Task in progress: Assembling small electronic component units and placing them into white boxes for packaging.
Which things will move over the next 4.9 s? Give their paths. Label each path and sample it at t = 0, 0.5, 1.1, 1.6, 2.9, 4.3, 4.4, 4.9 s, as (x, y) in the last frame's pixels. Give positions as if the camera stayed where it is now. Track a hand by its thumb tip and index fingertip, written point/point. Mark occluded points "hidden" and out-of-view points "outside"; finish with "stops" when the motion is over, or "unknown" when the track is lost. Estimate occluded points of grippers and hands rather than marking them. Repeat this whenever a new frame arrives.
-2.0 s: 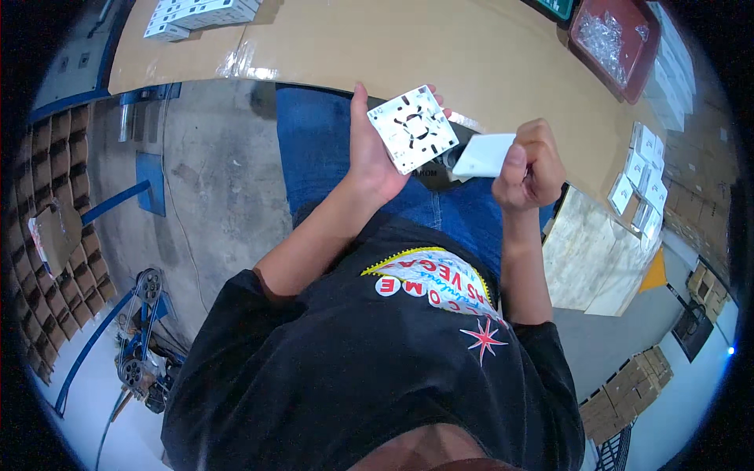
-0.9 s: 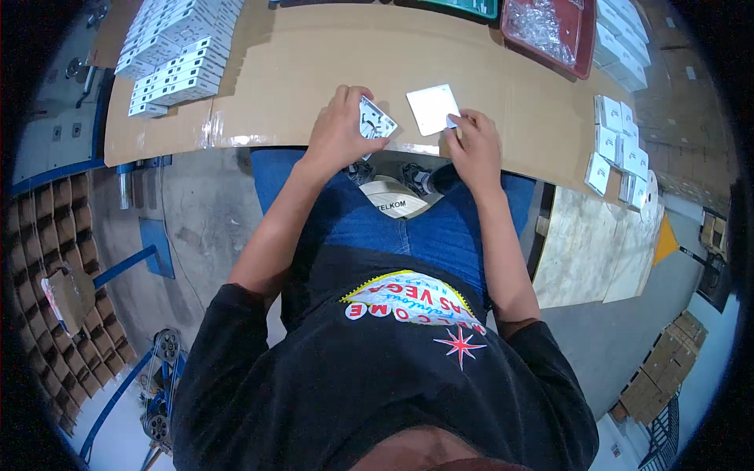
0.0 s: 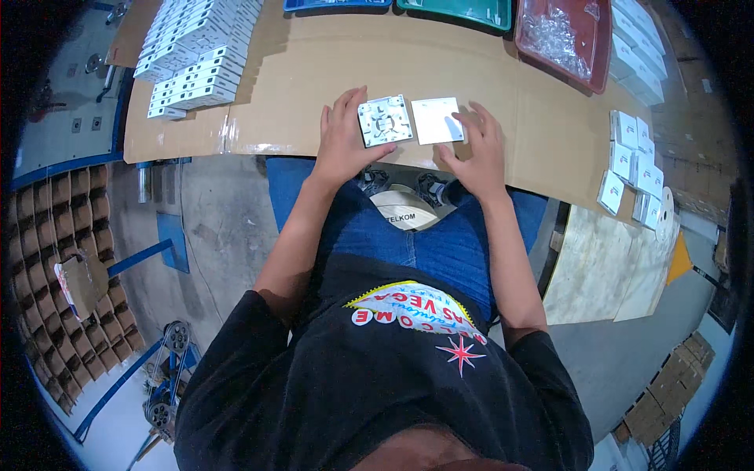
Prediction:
white square socket base with slots: (384, 121) (379, 105) stops
plain white square cover plate: (437, 120) (450, 108) stops
small clear zip bag: hidden hidden hidden hidden (549, 40) (510, 97) (504, 95) (477, 104)
left hand: (390, 145)/(363, 88) (381, 132)/(362, 83) (350, 108)/(335, 88) (353, 107)/(339, 90) (396, 82)/(390, 69) (489, 91)/(492, 96) (480, 93)/(483, 95) (466, 95)/(467, 92)
right hand: (440, 143)/(459, 118) (447, 133)/(462, 112) (529, 110)/(536, 98) (555, 26)/(554, 18) (558, 42)/(554, 42) (507, 111)/(500, 102) (501, 111)/(494, 106) (480, 122)/(476, 115)

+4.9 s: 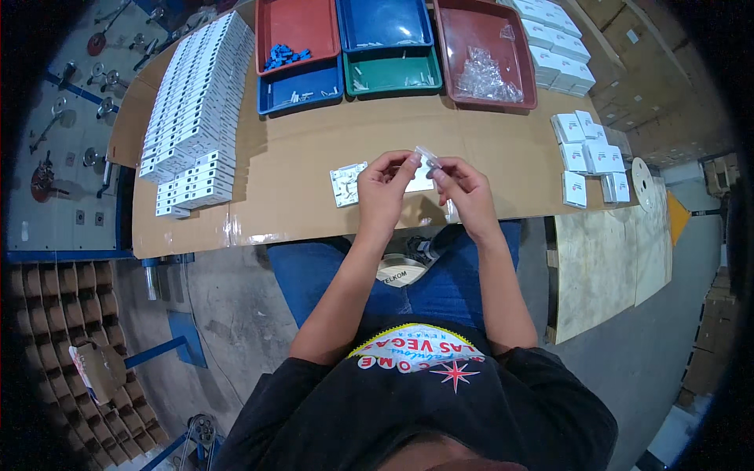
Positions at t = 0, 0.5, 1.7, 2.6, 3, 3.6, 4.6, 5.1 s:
small clear zip bag: (425, 162) (406, 191) (395, 201) (393, 213) (398, 210) (391, 211) (370, 206) (328, 189)
left hand: (414, 158)/(415, 155) (412, 204)/(397, 177) (401, 208)/(397, 182) (403, 219)/(394, 191) (406, 222)/(397, 198) (401, 217)/(392, 194) (385, 208)/(372, 187) (338, 186)/(322, 172)
right hand: (432, 176)/(428, 172) (415, 190)/(415, 187) (405, 203)/(406, 194) (409, 207)/(406, 202) (411, 206)/(411, 200) (411, 206)/(403, 207) (400, 196)/(395, 191) (376, 80)/(378, 77)

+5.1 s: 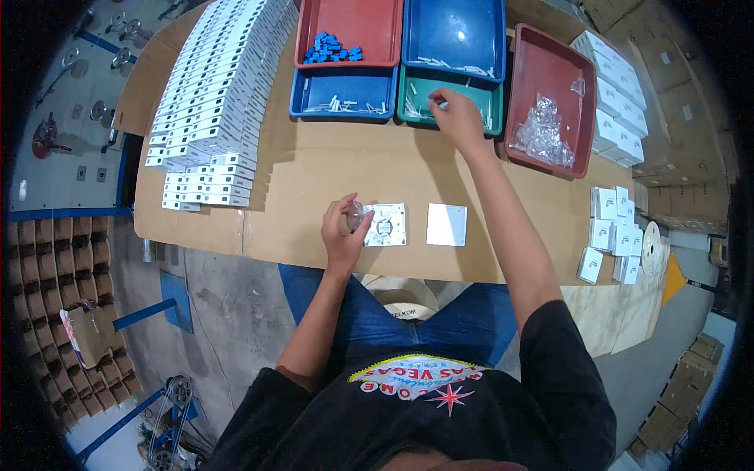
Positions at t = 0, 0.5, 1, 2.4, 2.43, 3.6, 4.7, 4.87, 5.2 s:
small thin screw: hidden hidden hidden hidden hidden (446, 137) (377, 193) hidden hidden
left hand: (367, 214)/(352, 196) (375, 217)/(360, 199) (379, 212)/(364, 194) stops
right hand: (430, 103)/(432, 98) (419, 98)/(424, 92) (414, 160)/(412, 153) (462, 130)/(462, 123) (467, 125)/(465, 118) (442, 140)/(442, 134) (383, 195)/(384, 190) (384, 175)/(385, 170) (371, 103)/(366, 95)

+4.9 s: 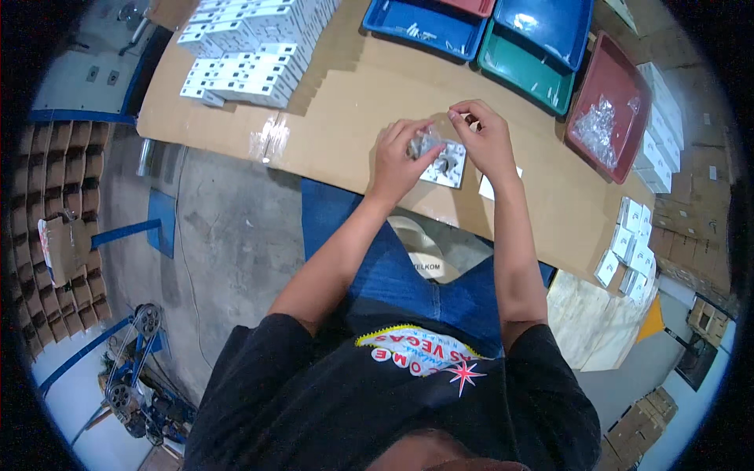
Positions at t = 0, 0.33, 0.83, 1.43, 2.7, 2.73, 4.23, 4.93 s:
right hand: (453, 115)/(454, 111) (450, 46)/(446, 38) (439, 37)/(433, 33) (459, 117)/(459, 113) (451, 48)/(451, 45) (449, 44)/(448, 41) (448, 141)/(448, 134) (436, 58)/(435, 55)

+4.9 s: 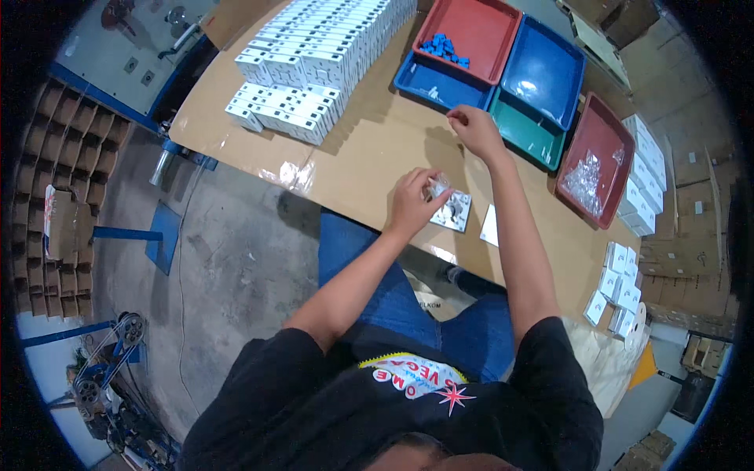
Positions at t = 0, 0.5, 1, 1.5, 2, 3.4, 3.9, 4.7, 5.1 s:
small clear zip bag: (437, 187) (439, 194) (440, 195) (440, 194) (439, 194) hidden (438, 194) (445, 205) (466, 229)
thin clear splice sleeve: hidden hidden hidden hidden hidden hidden (440, 81) (492, 222) (483, 228)
right hand: (451, 118)/(450, 115) (420, 85)/(417, 83) (422, 92)/(418, 89) (424, 94)/(421, 92) (423, 97)/(420, 96) (416, 96)/(417, 94) (438, 81)/(437, 78) (505, 226)/(509, 221) (493, 233)/(496, 231)

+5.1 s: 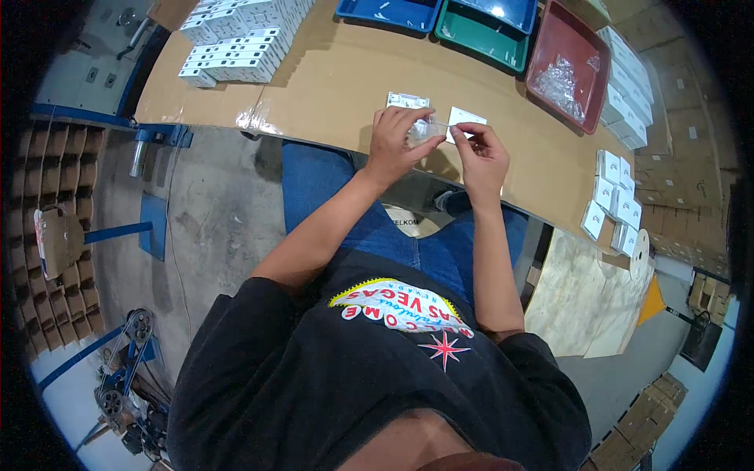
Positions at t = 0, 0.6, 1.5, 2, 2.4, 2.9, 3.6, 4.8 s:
small clear zip bag: (424, 131) (425, 136) (435, 144) (436, 144) (432, 135) (435, 139) stops
left hand: (439, 140)/(432, 112) (436, 145)/(437, 119) (430, 134)/(433, 130) (430, 137)/(435, 134) (426, 132)/(431, 127) (427, 133)/(430, 131) stops
right hand: (455, 130)/(458, 128) (436, 140)/(438, 134) (458, 142)/(457, 134) (449, 143)/(446, 139) (450, 144)/(447, 140) (445, 144)/(443, 138) stops

